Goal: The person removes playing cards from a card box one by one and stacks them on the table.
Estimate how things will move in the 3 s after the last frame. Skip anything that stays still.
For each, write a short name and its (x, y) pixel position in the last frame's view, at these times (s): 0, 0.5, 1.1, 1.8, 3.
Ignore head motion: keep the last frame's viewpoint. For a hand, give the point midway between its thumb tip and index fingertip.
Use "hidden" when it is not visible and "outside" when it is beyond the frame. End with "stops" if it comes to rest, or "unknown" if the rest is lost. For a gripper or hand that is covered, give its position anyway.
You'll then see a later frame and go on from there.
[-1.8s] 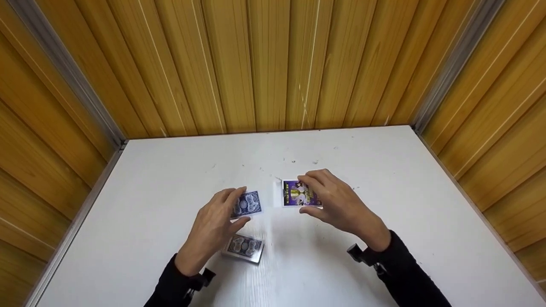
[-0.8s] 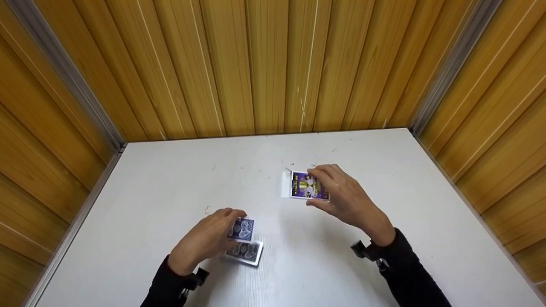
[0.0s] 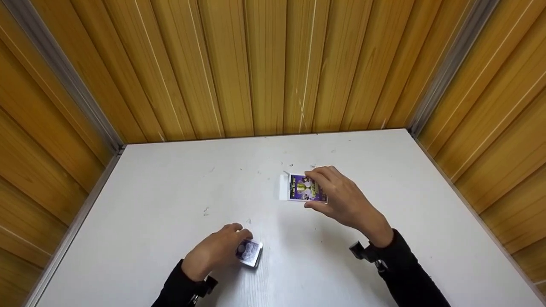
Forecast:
left hand: (247, 252) (247, 252) (250, 254) (253, 256) (252, 221)

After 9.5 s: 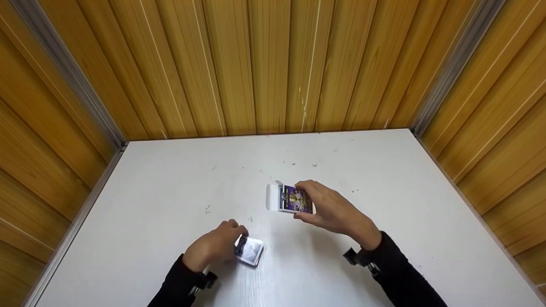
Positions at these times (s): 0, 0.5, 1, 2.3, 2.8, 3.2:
purple playing card box: (297, 200) (296, 200) (295, 200) (295, 201) (294, 203) (287, 210)
left hand: (239, 249) (259, 256) (255, 256) (257, 256) (256, 214) (264, 217)
right hand: (299, 205) (298, 205) (298, 206) (297, 207) (296, 208) (289, 214)

